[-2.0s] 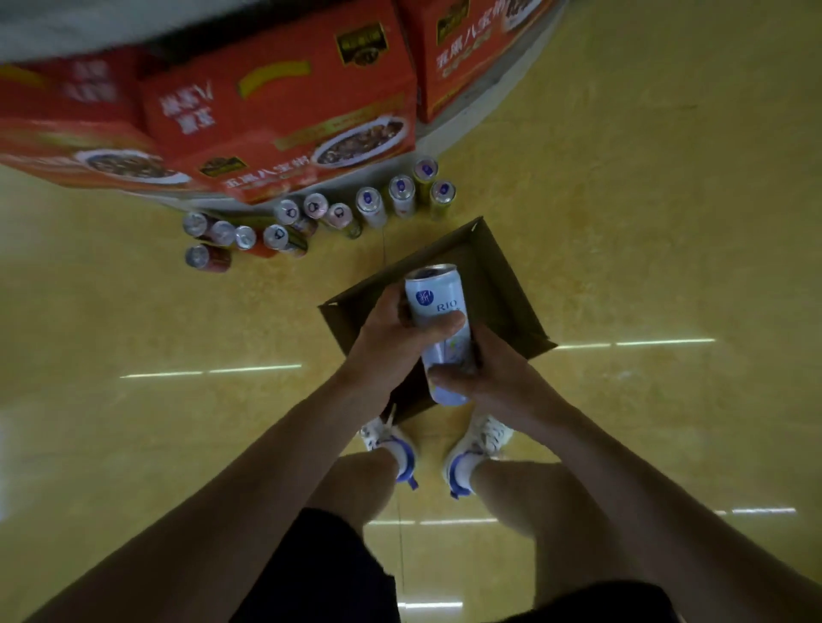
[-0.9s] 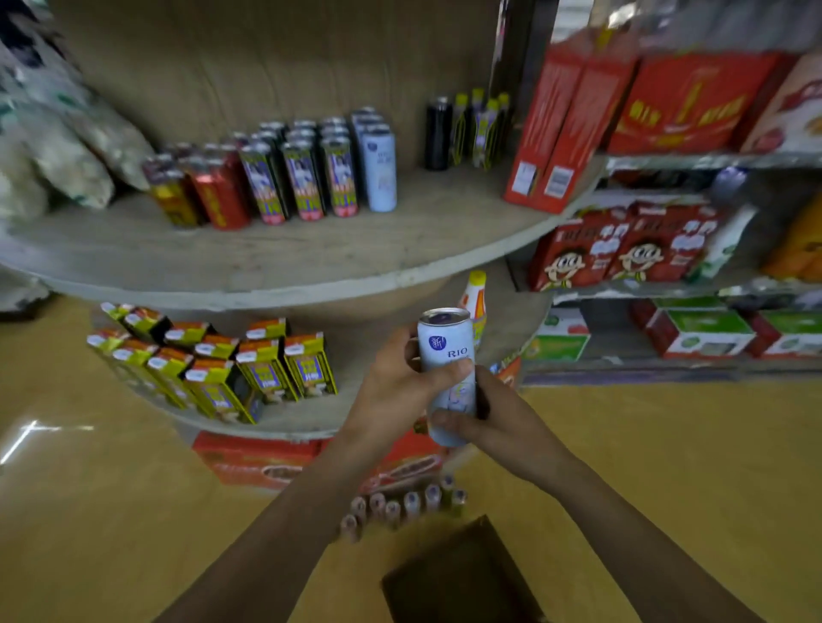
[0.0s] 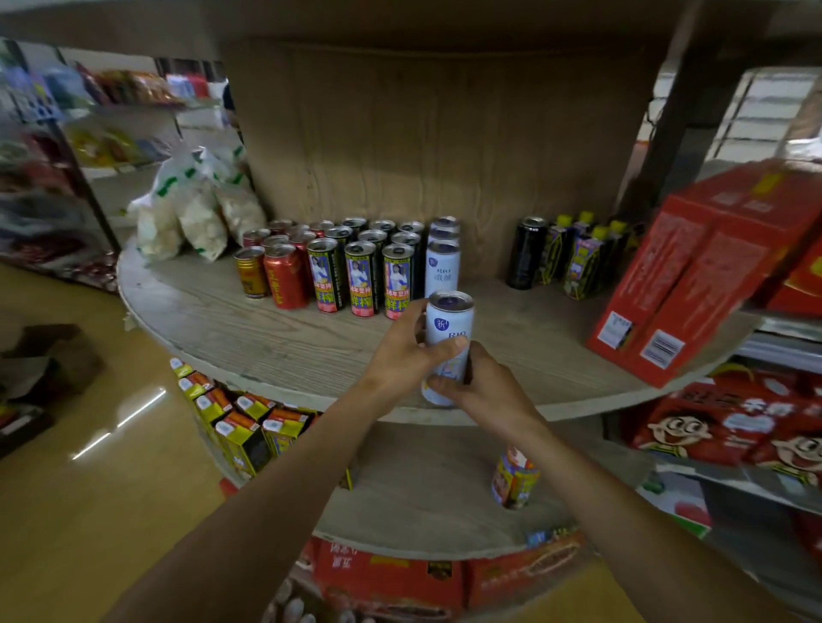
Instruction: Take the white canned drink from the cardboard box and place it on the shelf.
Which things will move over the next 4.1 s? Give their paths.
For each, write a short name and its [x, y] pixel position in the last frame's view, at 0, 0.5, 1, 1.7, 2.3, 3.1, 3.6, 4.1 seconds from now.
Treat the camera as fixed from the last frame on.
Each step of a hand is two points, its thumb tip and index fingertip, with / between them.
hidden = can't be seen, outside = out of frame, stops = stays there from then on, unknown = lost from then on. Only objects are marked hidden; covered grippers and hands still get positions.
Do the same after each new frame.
pale blue-white RIO can: [447, 348] [445, 316] [443, 304] [443, 300] [442, 301] [436, 338] hidden hidden
left hand: [463, 343]/[445, 305] [461, 328]/[439, 301] [455, 326]/[434, 301] [447, 328]/[427, 296] [447, 329]/[423, 303] outside outside outside
right hand: [432, 377]/[448, 352] [433, 354]/[449, 332] [433, 342]/[447, 326] [439, 337]/[453, 325] [435, 343]/[448, 324] outside outside outside

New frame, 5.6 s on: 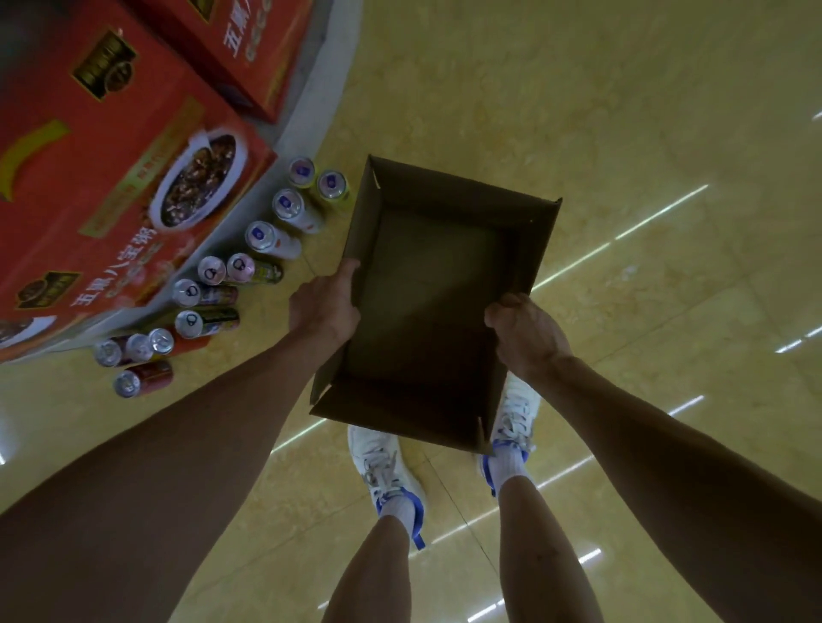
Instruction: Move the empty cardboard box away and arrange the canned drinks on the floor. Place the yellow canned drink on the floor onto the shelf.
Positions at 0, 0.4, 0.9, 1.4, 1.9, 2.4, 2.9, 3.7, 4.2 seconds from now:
open cardboard box: [434, 306] [485, 215] [515, 144] [494, 47] [488, 21] outside outside outside outside
left hand: [345, 304]/[354, 257] [387, 213]/[364, 110] [411, 122]/[390, 70] outside outside outside outside [329, 219]/[306, 203] [350, 221]/[320, 195]
right hand: [506, 333]/[489, 316] [592, 207]/[585, 129] [663, 74]/[681, 16] outside outside outside outside [349, 211]/[335, 192] [353, 218]/[329, 181]

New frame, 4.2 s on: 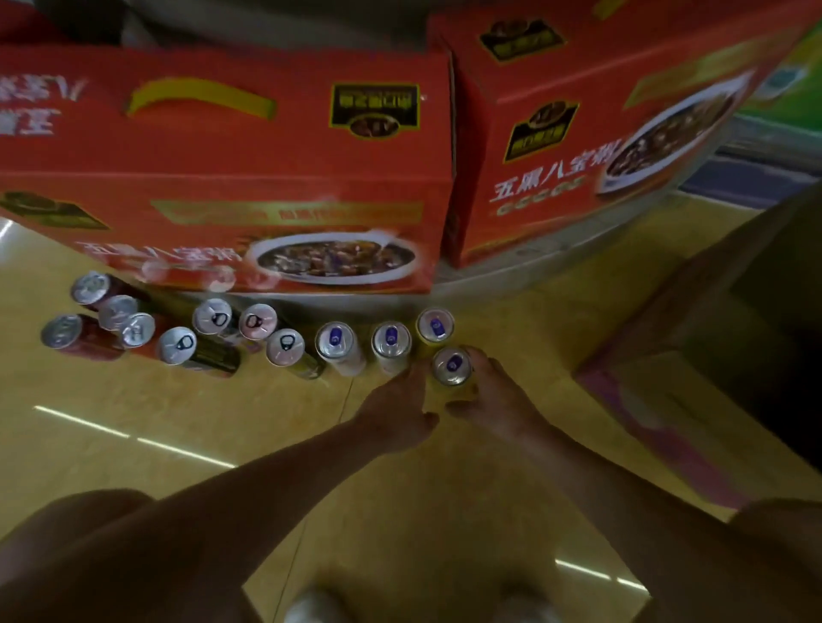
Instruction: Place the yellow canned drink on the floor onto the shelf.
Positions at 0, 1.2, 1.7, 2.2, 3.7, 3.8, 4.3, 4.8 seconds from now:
yellow RIO Light can: [451, 367] [476, 335] [476, 328] [508, 344] hidden hidden hidden hidden
left hand: [436, 415]/[432, 357] [486, 354]/[466, 287] [488, 375]/[468, 304] [556, 422]/[490, 323] unknown
right hand: [442, 415]/[453, 353] [475, 333]/[472, 309] [464, 332]/[480, 309] [486, 358]/[496, 338] unknown

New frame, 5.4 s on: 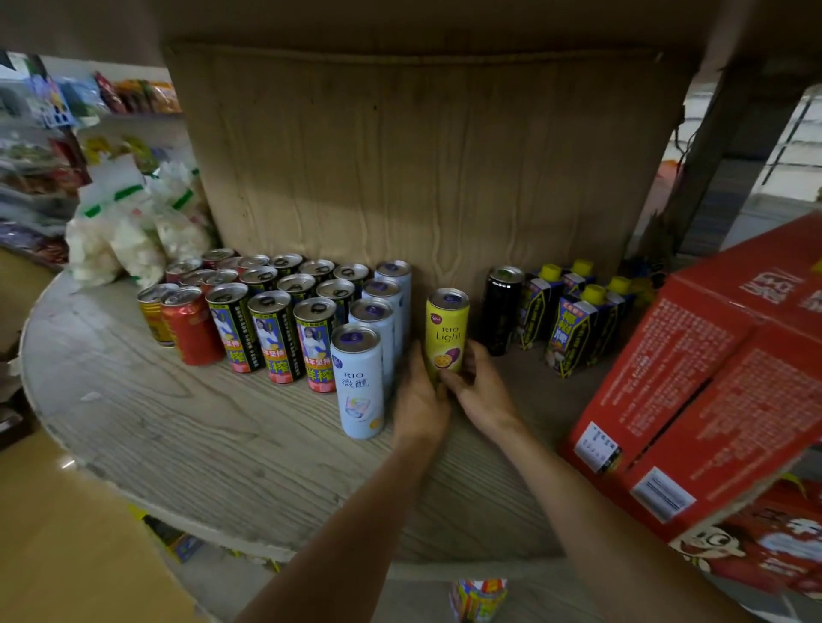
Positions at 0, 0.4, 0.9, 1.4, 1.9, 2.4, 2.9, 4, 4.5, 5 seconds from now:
yellow RIO Light can: [447, 334] [440, 317] [440, 307] stops
left hand: [443, 377]/[417, 339] [439, 355]/[407, 324] [444, 355]/[417, 321] [448, 353]/[424, 320] [442, 392]/[424, 351] [392, 536]/[403, 497] outside outside outside outside
right hand: [441, 376]/[452, 343] [435, 354]/[444, 334] [436, 342]/[450, 328] [437, 336]/[446, 327] [445, 375]/[445, 357] [431, 498]/[427, 482] outside outside outside outside

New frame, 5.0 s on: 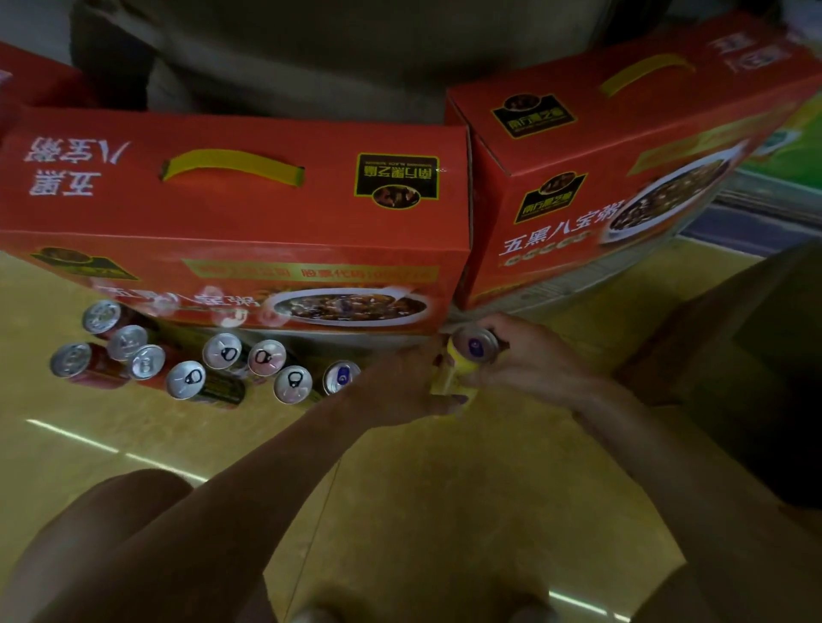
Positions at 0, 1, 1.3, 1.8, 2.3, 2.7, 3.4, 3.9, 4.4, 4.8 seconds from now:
left hand: [461, 400]/[451, 349] [527, 449]/[486, 412] [586, 523]/[521, 477] unknown
right hand: [461, 381]/[465, 341] [490, 396]/[492, 373] [529, 454]/[530, 435] unknown

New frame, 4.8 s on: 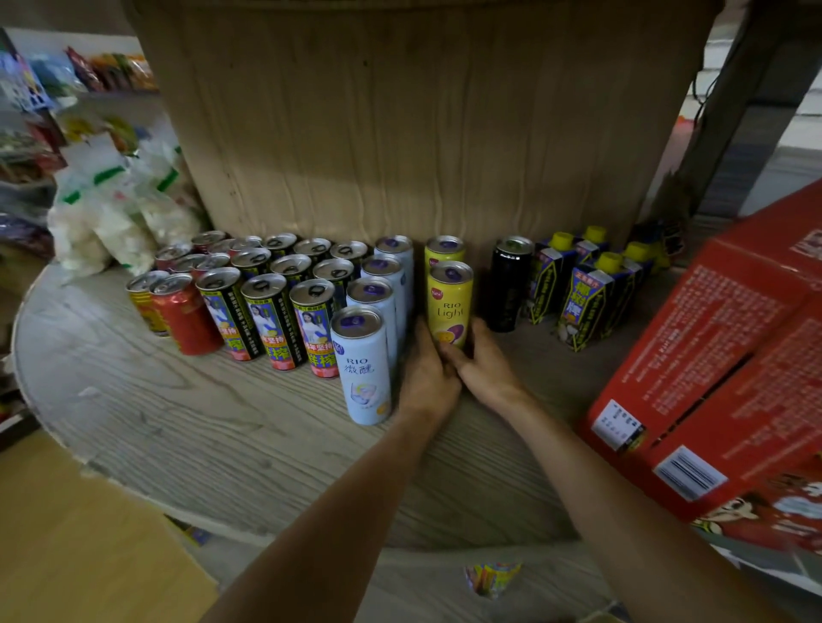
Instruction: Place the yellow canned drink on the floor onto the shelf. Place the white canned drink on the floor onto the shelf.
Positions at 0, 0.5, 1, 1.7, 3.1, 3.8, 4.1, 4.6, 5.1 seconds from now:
yellow RIO Light can: [450, 310] [448, 301] [446, 302] [413, 338] hidden hidden hidden hidden hidden
left hand: [459, 351]/[425, 314] [456, 343]/[426, 305] [457, 352]/[410, 314] [364, 570]/[367, 534] outside outside outside outside outside
right hand: [438, 344]/[451, 323] [436, 338]/[446, 321] [434, 344]/[451, 321] [397, 538]/[396, 516] outside outside outside outside outside

